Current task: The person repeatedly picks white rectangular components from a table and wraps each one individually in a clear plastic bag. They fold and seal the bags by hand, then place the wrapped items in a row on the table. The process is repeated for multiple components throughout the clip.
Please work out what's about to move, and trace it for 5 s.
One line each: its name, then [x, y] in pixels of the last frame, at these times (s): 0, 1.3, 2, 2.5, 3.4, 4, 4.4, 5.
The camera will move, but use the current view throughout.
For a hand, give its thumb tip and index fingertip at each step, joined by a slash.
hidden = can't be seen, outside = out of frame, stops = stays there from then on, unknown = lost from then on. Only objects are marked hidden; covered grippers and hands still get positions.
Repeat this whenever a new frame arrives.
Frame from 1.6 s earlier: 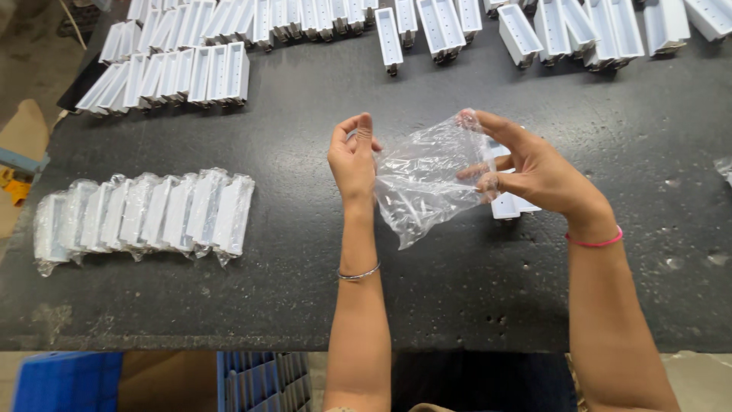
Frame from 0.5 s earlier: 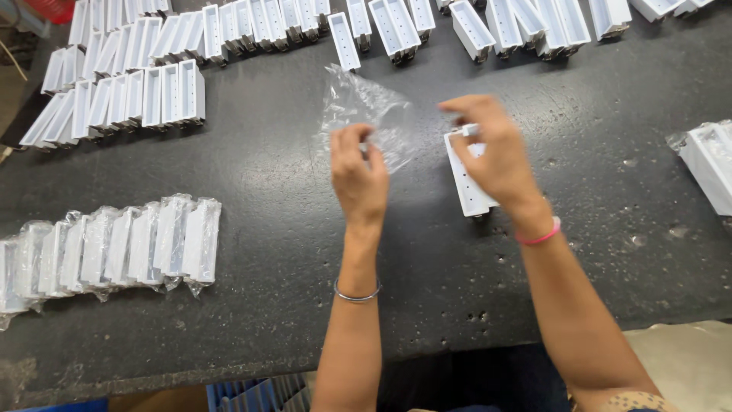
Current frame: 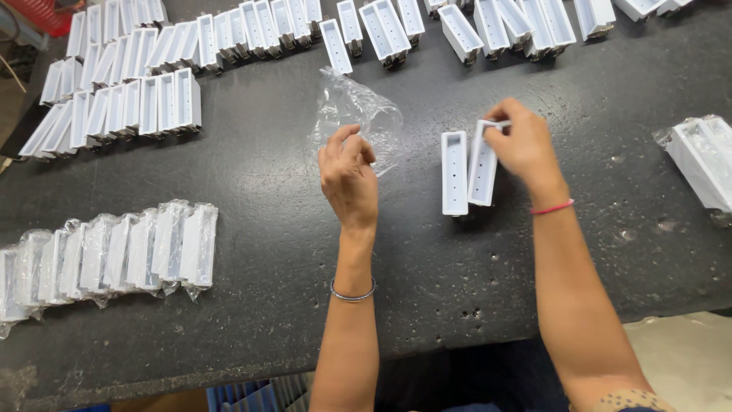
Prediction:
white rectangular housing: [485, 164] [374, 165] [352, 155] [351, 164] [361, 182] [371, 214] stops
white rectangular housing: [454, 173] [454, 173] [454, 173] [454, 173] [454, 173] [454, 173] [484, 156] [594, 123]
clear plastic bag: [357, 121] [348, 164] [360, 153] [360, 159] [380, 153] [377, 200] stops
left hand: [356, 149]/[368, 150] [376, 157]/[385, 120] [393, 162]/[404, 124] [402, 161]/[411, 125] [364, 150]/[351, 109] [388, 185]/[379, 177] [382, 170]/[367, 155] [380, 167]/[364, 132]
right hand: [487, 130]/[490, 118] [404, 180]/[398, 150] [409, 162]/[413, 140] [411, 155]/[411, 158] [400, 172]/[393, 166] [415, 154]/[424, 129] [473, 154]/[483, 120] [417, 182]/[420, 175]

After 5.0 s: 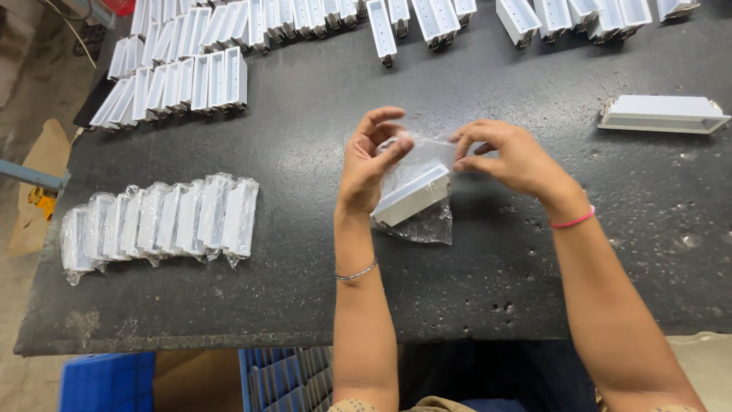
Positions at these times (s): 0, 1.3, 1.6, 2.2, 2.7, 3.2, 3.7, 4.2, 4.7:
white rectangular housing: [411, 193] [455, 165] [454, 196] [468, 144] [444, 171] [447, 168] [437, 173] [448, 161] [444, 155]
clear plastic bag: [414, 187] [432, 151] [430, 193] [449, 121] [439, 156] [446, 153] [439, 160] [453, 155] [452, 146]
left hand: [417, 150]/[403, 115] [357, 114]/[358, 108] [415, 145]/[416, 122] [443, 153]/[433, 127] [430, 133]/[421, 126] [445, 140]/[432, 119] [450, 140]/[431, 114] [456, 153]/[440, 124] [449, 143]/[436, 127]
right hand: [455, 168]/[458, 162] [466, 138]/[453, 128] [452, 167]/[438, 157] [486, 118]/[479, 107] [457, 148]/[446, 130] [461, 143]/[451, 123] [454, 155]/[443, 133] [480, 129]/[474, 117] [510, 112]/[501, 106]

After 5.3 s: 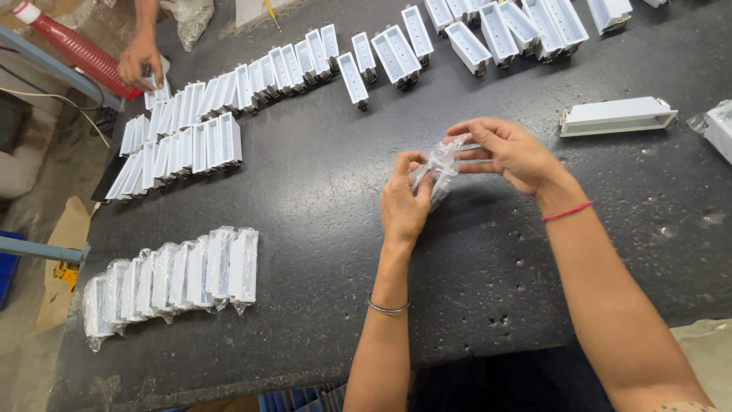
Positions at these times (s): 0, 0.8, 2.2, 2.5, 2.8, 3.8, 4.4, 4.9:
left hand: [432, 174]/[421, 159] [430, 173]/[416, 158] [432, 175]/[427, 150] [429, 176]/[437, 153] [429, 176]/[433, 151] [437, 179]/[428, 154] [447, 172]/[435, 166] [440, 174]/[432, 164]
right hand: [473, 129]/[454, 137] [445, 156]/[442, 147] [446, 156]/[440, 153] [444, 156]/[439, 155] [443, 158]/[436, 154] [447, 162]/[442, 162] [448, 157]/[444, 160] [452, 162]/[446, 163]

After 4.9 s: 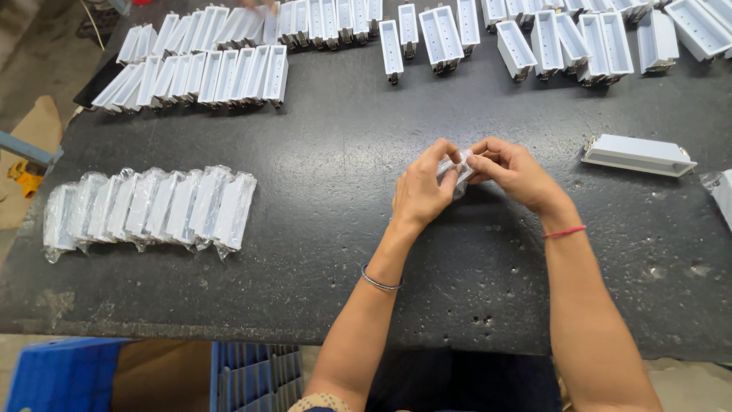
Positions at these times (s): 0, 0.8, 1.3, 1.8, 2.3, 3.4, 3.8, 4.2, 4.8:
white rectangular housing: [456, 174] [472, 158] [255, 211] [246, 215] stops
white rectangular housing: [638, 156] [638, 156] [638, 156] [638, 156] [613, 152] [563, 161] stops
clear plastic bag: [456, 173] [472, 156] [255, 211] [246, 214] stops
bunch of plastic-wrapped white housings: [722, 195] [722, 195] [722, 195] [722, 195] [722, 195] outside [427, 179] [293, 208] [272, 211]
left hand: [457, 168]/[452, 156] [468, 172]/[462, 146] [285, 198]/[283, 183] [402, 169]/[382, 149] [433, 158]/[426, 144] [444, 156]/[440, 144] [420, 166]/[406, 157] [297, 192]/[270, 187] [204, 167]/[177, 159]
right hand: [471, 159]/[464, 159] [472, 150]/[479, 144] [463, 161]/[460, 152] [486, 143]/[482, 136] [635, 157]/[628, 134] [685, 223]/[704, 187] [424, 190]/[432, 149] [309, 215]/[313, 182] [283, 232]/[289, 201]

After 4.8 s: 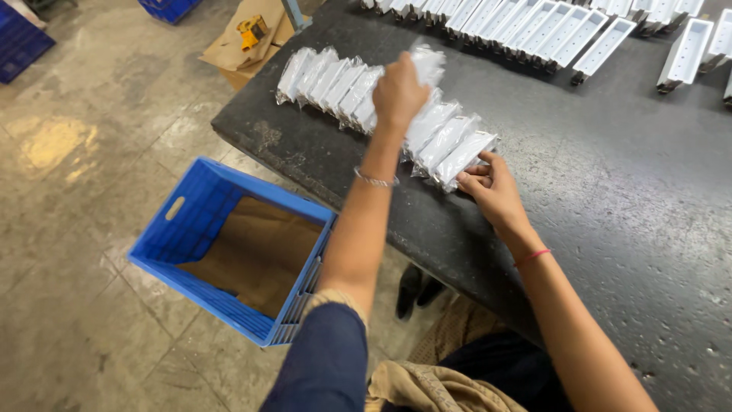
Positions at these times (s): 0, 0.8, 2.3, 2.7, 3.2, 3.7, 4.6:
left hand: [426, 86]/[410, 67] [410, 95]/[396, 70] [617, 197]/[634, 169] [647, 205]/[660, 178] [649, 208]/[660, 181] [627, 199]/[645, 175] [623, 197]/[638, 177]
right hand: [462, 178]/[477, 154] [467, 178]/[474, 154] outside outside outside outside outside

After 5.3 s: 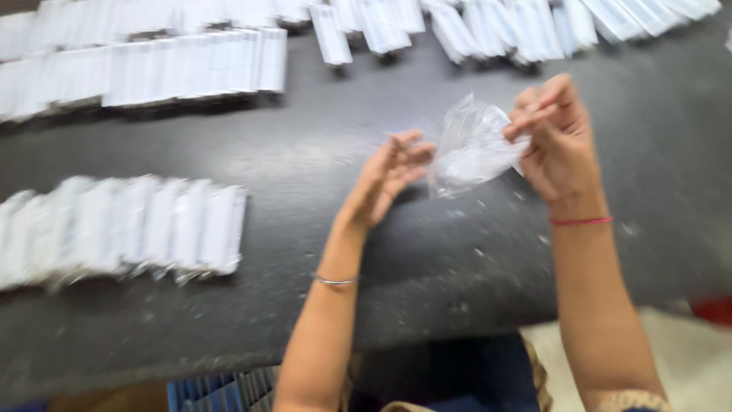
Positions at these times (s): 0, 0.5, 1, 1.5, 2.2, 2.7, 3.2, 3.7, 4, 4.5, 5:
white rectangular housing: [523, 146] [523, 146] [523, 146] [523, 146] [523, 146] [523, 146] [523, 146] [523, 146] [523, 146] [508, 147] [414, 153]
clear plastic bag: [475, 147] [385, 136] [380, 145] [372, 140] [388, 149] [387, 156] [381, 154] [376, 138] [366, 148] [351, 156] [377, 157]
left hand: [396, 140]/[418, 135] [344, 125]/[353, 130] [350, 127]/[358, 133] [334, 129]/[333, 140] [340, 130]/[344, 144] [336, 138]/[340, 139] [320, 133]/[325, 141] [321, 138]/[321, 150] [345, 130]/[312, 116] [391, 157]/[377, 121] [422, 161]/[416, 135]
right hand: [541, 125]/[547, 120] [459, 104]/[463, 100] [421, 137]/[418, 128] [427, 139]/[421, 144] [429, 147]/[426, 126] [419, 178]/[418, 110] [414, 180]/[417, 104] [409, 177]/[420, 98] [401, 177]/[400, 119] [493, 158]/[502, 133] [419, 165]/[406, 149]

